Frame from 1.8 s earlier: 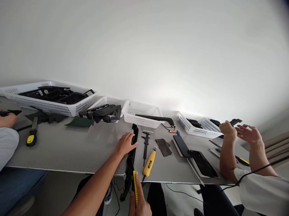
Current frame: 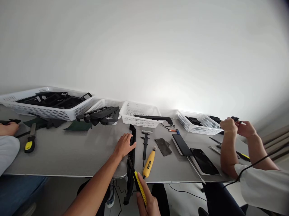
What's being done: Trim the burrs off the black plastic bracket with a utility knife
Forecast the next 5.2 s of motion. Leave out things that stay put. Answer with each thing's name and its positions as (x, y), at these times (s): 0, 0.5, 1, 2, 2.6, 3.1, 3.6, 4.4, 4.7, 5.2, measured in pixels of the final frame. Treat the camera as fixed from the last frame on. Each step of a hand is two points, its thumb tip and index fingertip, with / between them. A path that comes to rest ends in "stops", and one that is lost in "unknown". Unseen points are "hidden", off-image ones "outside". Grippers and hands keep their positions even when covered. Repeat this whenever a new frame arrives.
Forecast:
long black plastic bracket: (131, 162) (131, 162) (127, 155) (123, 151) (125, 152) (134, 137) (138, 125) (141, 125) stops
yellow utility knife: (140, 185) (144, 192) (132, 187) (132, 176) (139, 165) (143, 157) (148, 141) (150, 144) (149, 146) (148, 147)
left hand: (135, 142)/(134, 138) (136, 141)/(135, 136) (134, 139)/(131, 141) (126, 134)/(130, 137) (131, 141)/(129, 142) (128, 135)/(133, 133) (132, 143)/(132, 144) (133, 141)/(131, 147) (132, 140)/(129, 148) (134, 144)/(129, 148)
right hand: (137, 189)/(137, 175) (142, 195)/(141, 181) (131, 198)/(132, 186) (134, 185)/(128, 171) unknown

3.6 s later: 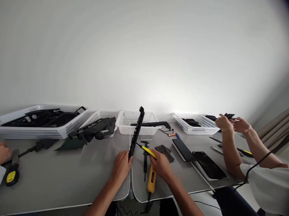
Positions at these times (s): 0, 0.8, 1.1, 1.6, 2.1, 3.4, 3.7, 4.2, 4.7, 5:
yellow utility knife: (149, 151) (150, 154) (150, 156) (149, 158) (148, 157) (148, 157) (147, 158) (146, 159) stops
left hand: (132, 156)/(132, 156) (132, 153)/(131, 161) (131, 152)/(129, 162) (134, 156)/(128, 162) (134, 155)/(130, 161) (133, 155)/(129, 154) (132, 155)/(129, 154) (132, 156)/(130, 155) (132, 156)/(130, 160) (131, 156)/(129, 160)
right hand: (150, 156)/(147, 150) (154, 156)/(149, 151) (153, 159)/(150, 156) (153, 162)/(150, 161) (151, 162)/(150, 161) (153, 164)/(149, 160) (152, 164)/(149, 160) stops

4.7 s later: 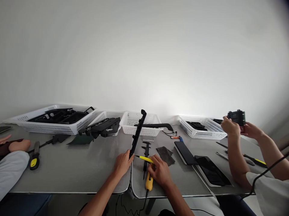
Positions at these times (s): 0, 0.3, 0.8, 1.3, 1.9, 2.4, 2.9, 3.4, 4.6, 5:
yellow utility knife: (146, 159) (145, 159) (145, 157) (146, 156) (146, 156) (147, 155) (149, 153) (151, 151) (146, 159) (146, 158)
left hand: (133, 154)/(131, 158) (133, 154)/(131, 158) (133, 155)/(131, 158) (134, 154)/(131, 158) (134, 154)/(131, 158) (135, 154)/(131, 158) (135, 155)/(133, 152) stops
right hand: (151, 164)/(148, 160) (150, 164)/(147, 160) (150, 162)/(147, 158) (149, 161)/(147, 157) (149, 161)/(147, 157) (150, 160)/(148, 157) (151, 157)/(150, 153) (153, 156)/(151, 151) (151, 163)/(148, 160) (151, 162)/(149, 159)

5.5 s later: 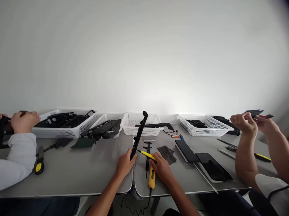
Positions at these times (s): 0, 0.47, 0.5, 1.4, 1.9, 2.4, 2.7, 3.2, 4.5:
yellow utility knife: (148, 155) (149, 149) (149, 149) (146, 141) (148, 142) (148, 142) (148, 141) (151, 138) (153, 138)
left hand: (136, 154)/(134, 151) (136, 153)/(133, 150) (136, 153)/(133, 150) (135, 153)/(131, 149) (135, 154)/(131, 150) (135, 153)/(131, 150) (134, 150)/(132, 151) (142, 140)/(143, 142) (139, 137)/(141, 146)
right hand: (151, 159)/(150, 156) (152, 155)/(151, 151) (152, 154)/(151, 150) (150, 144)/(147, 140) (150, 145)/(147, 140) (149, 144)/(148, 141) (148, 143)/(148, 139) (152, 139)/(151, 138) (152, 136)/(155, 140)

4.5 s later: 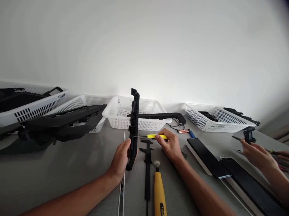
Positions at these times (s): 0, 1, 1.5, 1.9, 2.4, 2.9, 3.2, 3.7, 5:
long black plastic bracket: (134, 129) (132, 129) (132, 128) (132, 129) (132, 128) (135, 135) (136, 136) (136, 140) (136, 143)
yellow utility knife: (155, 137) (156, 143) (157, 144) (156, 148) (156, 143) (157, 138) (156, 139) (155, 140) (154, 140)
left hand: (133, 137)/(135, 152) (130, 136)/(129, 148) (130, 137)/(130, 147) (130, 136)/(131, 147) (130, 136)/(132, 148) (133, 143)/(136, 146) (133, 145)/(138, 142) (139, 144)/(140, 142) (141, 143)/(139, 143)
right hand: (156, 134)/(158, 140) (155, 140)/(159, 148) (156, 141)/(161, 148) (153, 145)/(160, 150) (155, 141)/(160, 148) (157, 136)/(160, 141) (156, 136)/(160, 142) (155, 137)/(159, 145) (155, 137)/(158, 146)

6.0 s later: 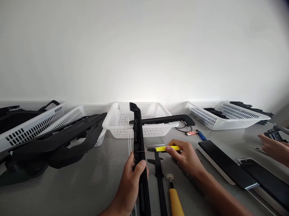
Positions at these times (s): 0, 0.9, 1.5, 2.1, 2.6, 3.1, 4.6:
long black plastic bracket: (140, 158) (143, 164) (142, 165) (143, 162) (141, 167) (140, 170) (142, 180)
yellow utility knife: (163, 148) (163, 149) (164, 150) (162, 152) (163, 154) (165, 150) (165, 150)
left hand: (145, 156)/(146, 158) (143, 155)/(146, 157) (143, 153)/(147, 155) (143, 151)/(146, 146) (142, 153)/(145, 148) (138, 153)/(144, 159) (142, 156)/(147, 159)
right hand: (164, 146)/(169, 154) (165, 147)/(169, 154) (164, 148)/(170, 156) (160, 156)/(172, 164) (161, 156)/(175, 163) (163, 155)/(176, 162) (164, 153)/(177, 160)

